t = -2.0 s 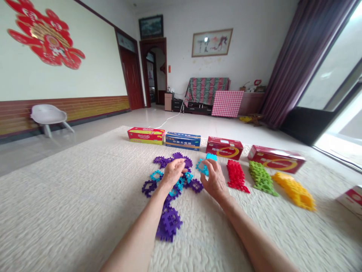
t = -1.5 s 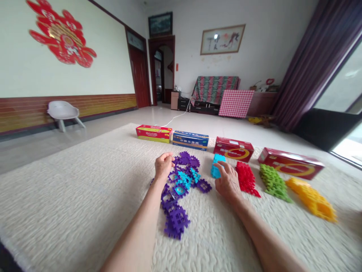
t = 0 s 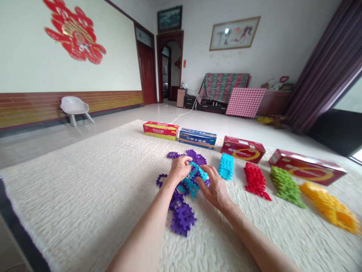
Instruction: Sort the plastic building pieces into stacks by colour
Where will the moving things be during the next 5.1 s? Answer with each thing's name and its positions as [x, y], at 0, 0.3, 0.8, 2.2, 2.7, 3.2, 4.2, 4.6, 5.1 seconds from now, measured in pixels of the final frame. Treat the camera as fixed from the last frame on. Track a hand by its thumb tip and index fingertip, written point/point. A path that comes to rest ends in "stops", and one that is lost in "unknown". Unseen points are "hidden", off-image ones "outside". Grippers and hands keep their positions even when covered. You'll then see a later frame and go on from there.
cyan plastic building piece: [197, 171] [202, 168] [201, 172] [226, 175] [226, 175] [226, 175] [226, 175] [226, 175] hidden
cyan plastic building piece: hidden hidden hidden hidden hidden [188, 171] [183, 160] [188, 157] [197, 162]
left hand: [188, 165]/[193, 160] [197, 167]/[202, 161] [201, 168]/[206, 164] [184, 163]/[188, 160] [185, 172]/[186, 168] [183, 169]/[185, 166] [179, 155]/[178, 155] [186, 157]/[186, 158] [193, 159]/[194, 160]
right hand: [199, 177]/[199, 168] [205, 171]/[206, 169] [207, 171]/[204, 166] [215, 179]/[209, 169] [201, 184]/[196, 180] [201, 184]/[196, 181] [202, 184]/[195, 176] [204, 180]/[199, 168] [206, 175]/[207, 162]

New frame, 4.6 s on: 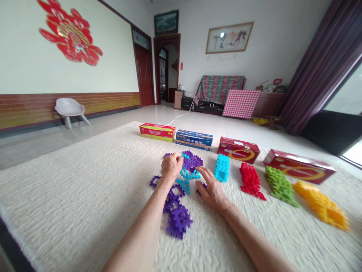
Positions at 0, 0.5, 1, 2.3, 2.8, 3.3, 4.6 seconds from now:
cyan plastic building piece: [184, 159] [193, 164] [204, 172] [220, 178] [220, 178] hidden hidden
cyan plastic building piece: [184, 184] [184, 184] [184, 184] [182, 188] [186, 185] [197, 176] [211, 189]
left hand: [182, 158]/[182, 159] [189, 160]/[190, 161] [199, 167]/[200, 167] [175, 185]/[181, 182] [179, 181]/[183, 179] [191, 182]/[195, 179] [196, 182]/[206, 183]
right hand: [200, 182]/[194, 169] [202, 176]/[202, 163] [204, 177]/[203, 164] [194, 196]/[189, 189] [192, 195]/[191, 187] [216, 182]/[212, 177] [210, 195]/[209, 183]

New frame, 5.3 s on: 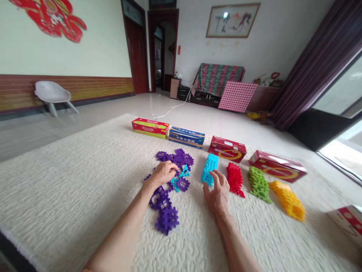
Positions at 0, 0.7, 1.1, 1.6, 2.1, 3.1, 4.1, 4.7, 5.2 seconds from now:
cyan plastic building piece: [185, 172] [185, 171] [186, 166] [206, 179] [206, 178] [206, 178] hidden hidden hidden
cyan plastic building piece: [175, 184] [176, 183] [174, 176] [183, 173] [194, 177] [197, 179] [203, 181] [207, 186] [207, 186]
left hand: [173, 171]/[177, 170] [170, 181]/[173, 179] [168, 178]/[169, 178] [178, 175]/[180, 175] [189, 178]/[189, 179] [197, 173]/[196, 178] [188, 173]/[193, 173] [173, 163]/[178, 161] [167, 156]/[166, 151]
right hand: [207, 182]/[209, 172] [186, 174]/[188, 168] [190, 168]/[190, 165] [214, 179]/[212, 176] [212, 179]/[210, 172] [200, 184]/[197, 181] [210, 185]/[208, 180] [213, 188]/[214, 179] [182, 169]/[183, 158]

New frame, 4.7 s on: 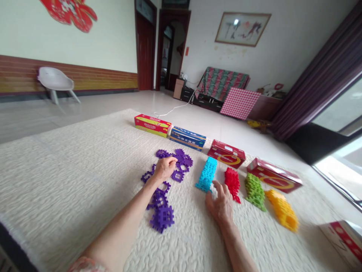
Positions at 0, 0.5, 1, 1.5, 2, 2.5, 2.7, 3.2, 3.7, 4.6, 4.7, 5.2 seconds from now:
pile of purple building pieces: [165, 184] [164, 185] [165, 185] [163, 186] [162, 184] [162, 185] [161, 186] [162, 184] [161, 183] [154, 192] [153, 192] [153, 186]
left hand: [173, 162]/[178, 161] [167, 155]/[166, 150] [172, 158]/[172, 152] [166, 161]/[171, 156] [165, 161]/[171, 157] [164, 161]/[170, 158] [163, 161]/[169, 158] [167, 157]/[171, 153] [167, 155]/[169, 150] [155, 170]/[158, 162] [154, 176]/[157, 167] [155, 184]/[157, 175]
right hand: [210, 191]/[211, 182] [181, 168]/[183, 158] [176, 159]/[179, 153] [172, 165]/[176, 157] [171, 166]/[176, 158] [172, 166]/[176, 158] [171, 167]/[174, 157] [174, 166]/[175, 158] [174, 165]/[175, 158] [162, 207]/[169, 187] [155, 216]/[166, 189] [148, 220]/[160, 188]

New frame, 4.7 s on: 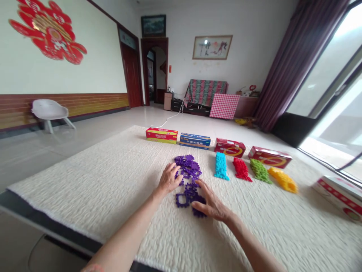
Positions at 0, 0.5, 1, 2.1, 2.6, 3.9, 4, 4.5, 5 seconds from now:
pile of purple building pieces: [189, 183] [187, 179] [187, 179] [185, 174] [185, 170] [188, 170] [189, 171] [187, 173] [186, 174]
left hand: [181, 174]/[181, 167] [183, 181]/[182, 174] [182, 180]/[185, 177] [178, 175]/[181, 174] [172, 166]/[175, 165] [190, 155]/[192, 157] [191, 156]/[193, 158] [190, 155]/[193, 158] [188, 155]/[190, 157]
right hand: [194, 202]/[195, 181] [188, 209]/[189, 182] [188, 202]/[186, 185] [184, 191]/[181, 183] [178, 181]/[174, 174] [194, 162]/[194, 159] stops

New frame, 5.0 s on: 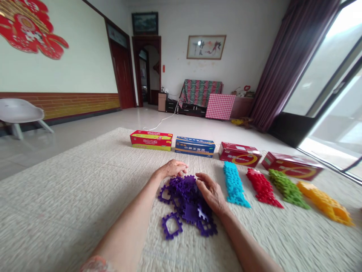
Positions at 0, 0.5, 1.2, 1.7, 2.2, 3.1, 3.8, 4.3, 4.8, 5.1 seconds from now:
pile of purple building pieces: [186, 202] [186, 202] [186, 201] [184, 202] [182, 205] [182, 208] stops
purple plastic building piece: hidden hidden hidden hidden hidden [197, 196] [202, 192] [208, 169] [202, 177] [205, 166]
left hand: [188, 169]/[189, 171] [186, 172]/[190, 173] [186, 174]/[191, 175] [186, 174]/[190, 174] [185, 173]/[189, 172] [182, 167]/[185, 166] [176, 164]/[180, 163] stops
right hand: [198, 180]/[195, 177] [196, 181]/[193, 179] [197, 182]/[193, 179] [197, 185]/[193, 180] [196, 185]/[191, 181] [202, 181]/[196, 180] [199, 192]/[195, 190] [206, 172]/[205, 170] [204, 183]/[200, 175] [211, 173]/[202, 164]

